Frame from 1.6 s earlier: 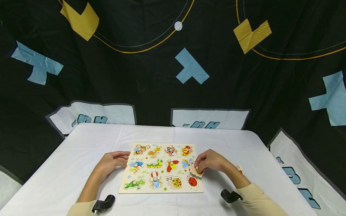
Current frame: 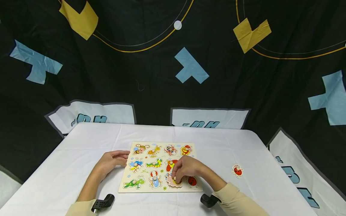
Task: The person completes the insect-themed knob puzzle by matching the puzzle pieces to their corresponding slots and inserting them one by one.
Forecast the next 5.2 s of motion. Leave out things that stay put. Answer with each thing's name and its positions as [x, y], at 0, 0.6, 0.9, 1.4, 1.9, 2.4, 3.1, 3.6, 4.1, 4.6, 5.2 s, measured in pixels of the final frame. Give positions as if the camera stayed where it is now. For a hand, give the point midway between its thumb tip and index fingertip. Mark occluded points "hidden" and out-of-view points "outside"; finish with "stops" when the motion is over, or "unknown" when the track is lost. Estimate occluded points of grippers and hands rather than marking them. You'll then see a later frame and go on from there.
right hand: [171, 178] [170, 180] [170, 180] [170, 180] [170, 180] [170, 180] [174, 177] [182, 175] [192, 171] [200, 169] [211, 162]

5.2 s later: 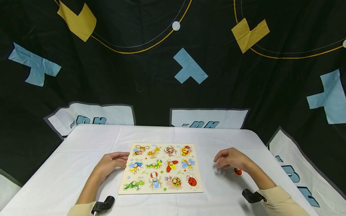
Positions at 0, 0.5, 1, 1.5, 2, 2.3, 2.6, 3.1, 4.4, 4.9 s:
red ladybug puzzle piece: [237, 172] [237, 172] [237, 172] [237, 171] [238, 171] [237, 171] [237, 171] [237, 170] [224, 170] [218, 170]
right hand: [211, 163] [223, 162] [230, 165] [232, 168] [232, 169] [232, 169] [232, 169] [232, 168] [218, 167] [212, 168]

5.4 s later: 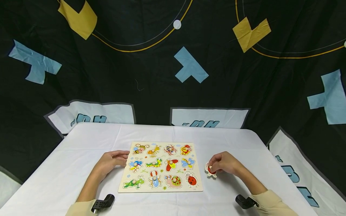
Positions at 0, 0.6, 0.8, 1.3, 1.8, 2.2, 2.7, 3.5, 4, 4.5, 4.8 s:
red ladybug puzzle piece: [211, 170] [202, 172] [200, 173] [195, 176] [192, 178] stops
right hand: [205, 168] [197, 169] [194, 171] [189, 174] [187, 176] [186, 177] [186, 178] [186, 178] [186, 178] [186, 177] [190, 167]

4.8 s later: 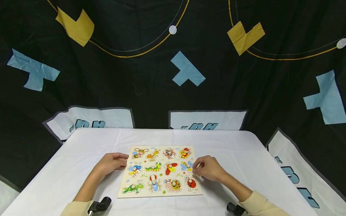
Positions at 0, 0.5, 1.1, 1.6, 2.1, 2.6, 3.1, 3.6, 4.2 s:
left hand: [124, 159] [123, 151] [134, 140] [139, 139] [140, 144] [138, 144] unknown
right hand: [190, 170] [202, 159] [205, 149] [200, 147] [199, 148] [202, 148] [204, 147] [205, 147] unknown

